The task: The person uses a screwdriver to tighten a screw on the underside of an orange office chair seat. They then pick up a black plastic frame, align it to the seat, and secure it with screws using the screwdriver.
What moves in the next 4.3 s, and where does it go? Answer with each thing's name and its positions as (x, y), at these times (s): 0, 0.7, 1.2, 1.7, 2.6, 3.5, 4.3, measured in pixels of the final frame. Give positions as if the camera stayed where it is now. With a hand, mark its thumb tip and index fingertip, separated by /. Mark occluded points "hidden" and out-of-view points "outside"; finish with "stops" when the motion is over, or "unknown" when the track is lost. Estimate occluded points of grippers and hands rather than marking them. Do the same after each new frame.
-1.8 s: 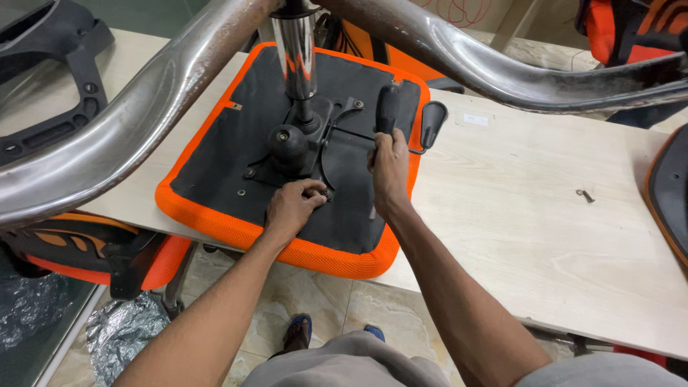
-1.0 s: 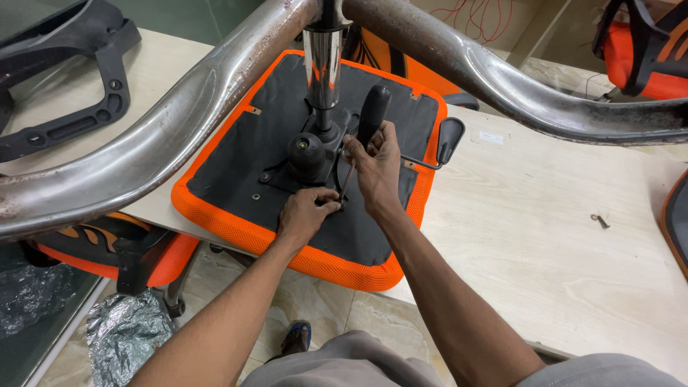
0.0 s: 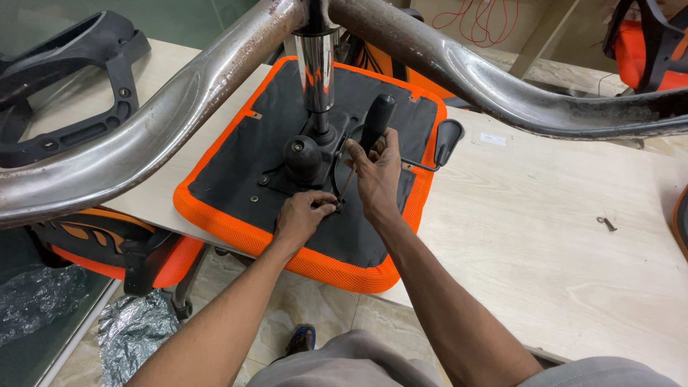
black-handled screwdriver: (368, 141) (362, 141) (323, 140) (327, 134) (338, 140) (333, 149) (322, 148)
left hand: (333, 208)/(333, 199) (336, 205)/(335, 199) (339, 191)/(336, 189) (341, 193)/(341, 192) (340, 194)/(343, 192) (344, 202)/(342, 203) (343, 199)/(343, 198)
right hand: (347, 140)/(364, 135) (337, 145)/(357, 134) (323, 152)/(322, 135) (319, 144)/(331, 122) (315, 151)/(336, 128) (314, 161)/(333, 140) (314, 169)/(320, 143)

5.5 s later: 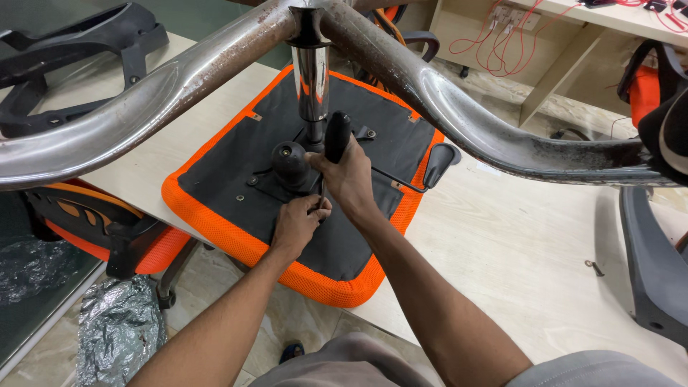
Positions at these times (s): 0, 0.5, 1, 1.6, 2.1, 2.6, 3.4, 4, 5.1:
black-handled screwdriver: (331, 155) (318, 150) (312, 153) (313, 153) (317, 153) (324, 154) (329, 155) stops
right hand: (309, 157)/(329, 153) (305, 160)/(320, 131) (298, 139)/(301, 107) (293, 138)/(297, 107) (301, 144)/(312, 120) (309, 140)/(320, 126) (312, 144)/(329, 121) (318, 128)/(317, 102) (316, 143)/(337, 129)

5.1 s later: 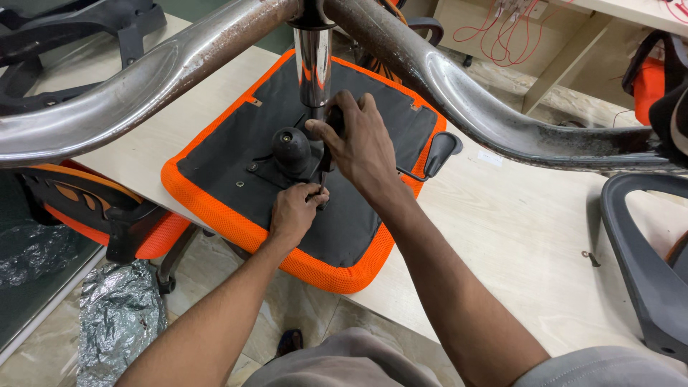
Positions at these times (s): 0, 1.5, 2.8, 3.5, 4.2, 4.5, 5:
black-handled screwdriver: (329, 144) (319, 147) (310, 146) (314, 142) (318, 145) stops
right hand: (315, 128)/(336, 114) (312, 131)/(308, 101) (301, 140)/(303, 110) (302, 134)/(308, 104) (312, 129)/(308, 106) (313, 129)/(322, 103) (308, 132)/(311, 107)

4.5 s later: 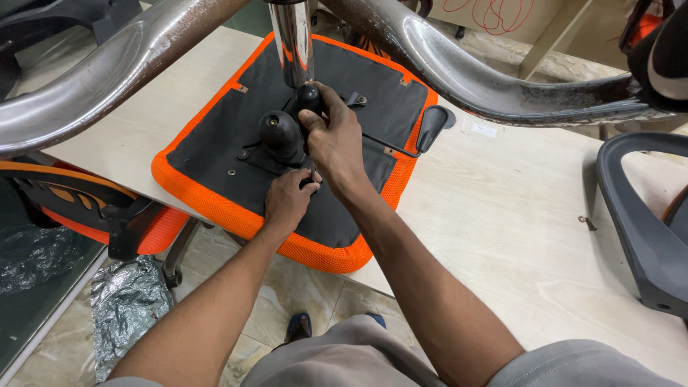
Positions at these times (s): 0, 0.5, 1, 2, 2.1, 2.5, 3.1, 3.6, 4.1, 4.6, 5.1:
black-handled screwdriver: (312, 127) (309, 126) (296, 135) (298, 127) (300, 126) (302, 124) (300, 127) (307, 125) (306, 124) (321, 123) (327, 121)
right hand: (301, 109)/(309, 82) (296, 112)/(297, 86) (279, 135)/(273, 108) (285, 122)/(282, 99) (286, 118)/(293, 89) (291, 114)/(294, 90) (288, 120)/(291, 102) (292, 116)/(308, 89) (294, 120)/(309, 91) (311, 112)/(310, 92) (317, 107)/(323, 97)

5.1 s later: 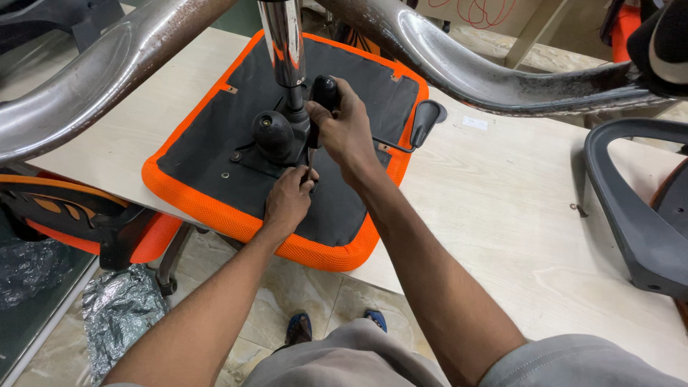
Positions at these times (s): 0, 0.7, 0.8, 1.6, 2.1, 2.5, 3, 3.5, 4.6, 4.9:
black-handled screwdriver: (319, 118) (354, 134) (362, 163) (417, 197) (418, 226) stops
orange office chair seat with chrome base: (290, 147) (290, 147) (290, 147) (290, 147) (286, 141) (281, 144) (272, 140) (286, 168) (265, 172) (264, 171)
small metal screw: (310, 186) (306, 183) (304, 185) (305, 186) (303, 204) stops
left hand: (313, 183)/(313, 178) (316, 186)/(314, 176) (316, 185)/(313, 176) (313, 187)/(313, 180) (239, 168)/(234, 157) (178, 169)/(150, 171) (181, 176)/(143, 184) (214, 237)/(171, 260) (193, 217)/(195, 223) (192, 216)/(196, 221)
right hand: (308, 105)/(314, 94) (377, 107)/(377, 110) (403, 139)/(393, 143) (410, 185)/(426, 166) (365, 210)/(391, 202) (337, 236)/(359, 236) (358, 220)/(385, 213) (401, 199)/(430, 202) (363, 247)/(357, 246) (315, 237)/(340, 245)

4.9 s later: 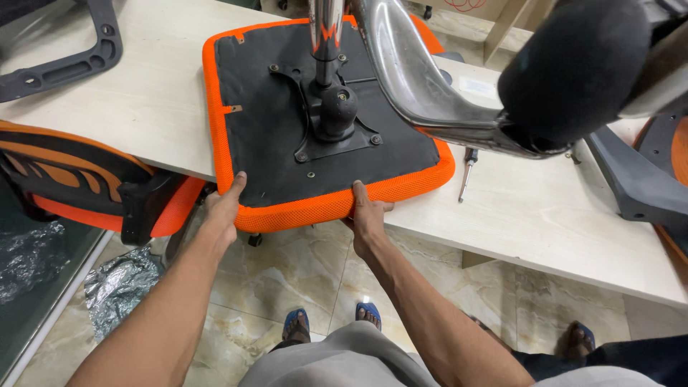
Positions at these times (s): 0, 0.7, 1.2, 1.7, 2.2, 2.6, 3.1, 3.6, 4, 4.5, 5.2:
orange office chair seat with chrome base: (320, 120) (320, 123) (325, 122) (311, 119) (327, 130) (335, 132) (327, 123) (336, 132) (339, 139) (315, 135) (308, 138)
left hand: (240, 173)/(237, 183) (302, 201)/(290, 216) (261, 177)/(263, 187) (259, 162)/(251, 164) (309, 187)/(288, 202) (251, 173)/(245, 179) (221, 146)/(207, 149) (236, 176)/(231, 177) (231, 178)/(219, 190) (213, 164)/(210, 162) (204, 161)/(202, 158)
right hand: (357, 185)/(374, 196) (400, 150)/(419, 156) (341, 213)/(386, 210) (348, 212)/(386, 201) (418, 185)/(435, 175) (436, 190)/(449, 199) (418, 202)/(452, 222) (439, 188)/(465, 202) (440, 190)/(456, 200) (420, 205)/(440, 215) (412, 222)/(427, 234)

